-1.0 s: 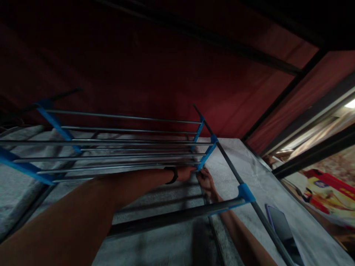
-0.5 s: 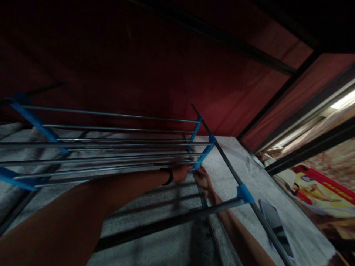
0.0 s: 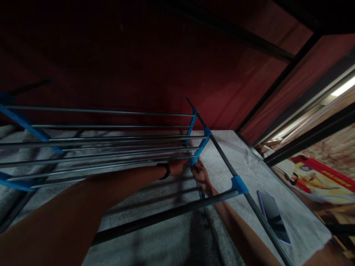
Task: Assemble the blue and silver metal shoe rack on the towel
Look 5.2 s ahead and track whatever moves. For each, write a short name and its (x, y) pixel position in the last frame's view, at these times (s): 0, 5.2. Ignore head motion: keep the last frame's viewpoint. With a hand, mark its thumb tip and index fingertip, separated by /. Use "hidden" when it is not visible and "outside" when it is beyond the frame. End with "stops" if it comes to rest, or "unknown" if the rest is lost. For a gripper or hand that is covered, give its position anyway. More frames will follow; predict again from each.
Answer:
blue and silver metal shoe rack: (125, 155) (124, 187)
left hand: (187, 167)/(193, 164) (170, 194)/(172, 200)
right hand: (192, 169)/(192, 170) (196, 176)/(195, 175)

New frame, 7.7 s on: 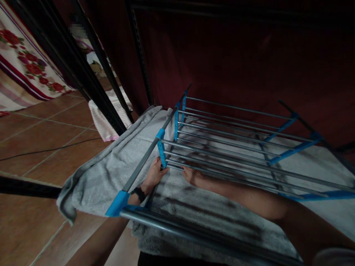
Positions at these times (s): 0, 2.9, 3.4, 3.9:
right hand: (183, 172)/(180, 169) (175, 171)/(177, 173) stops

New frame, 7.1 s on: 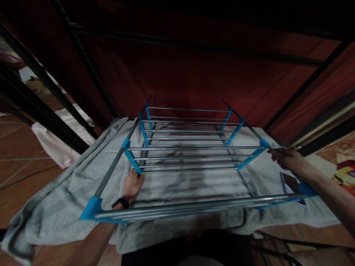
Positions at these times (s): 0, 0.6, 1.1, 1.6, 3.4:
blue and silver metal shoe rack: (191, 154) (193, 160) (188, 167) (187, 159) (190, 154)
left hand: (143, 175)/(141, 174) (138, 184)/(137, 182) (133, 194)/(132, 194) (136, 185)/(133, 187) (142, 170)/(140, 170)
right hand: (270, 153)/(267, 154) (280, 164)/(278, 163) (283, 171)/(285, 177) (273, 161)/(275, 167) (268, 152)/(269, 158)

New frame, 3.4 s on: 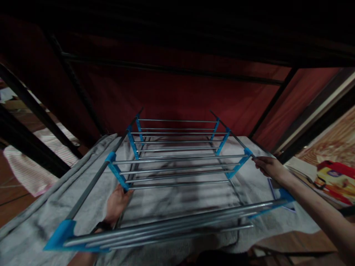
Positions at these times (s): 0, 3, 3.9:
left hand: (130, 188)/(129, 188) (182, 257)/(195, 241) (205, 225)/(209, 219)
right hand: (252, 160)/(254, 165) (243, 223)/(248, 224) (247, 226)/(247, 221)

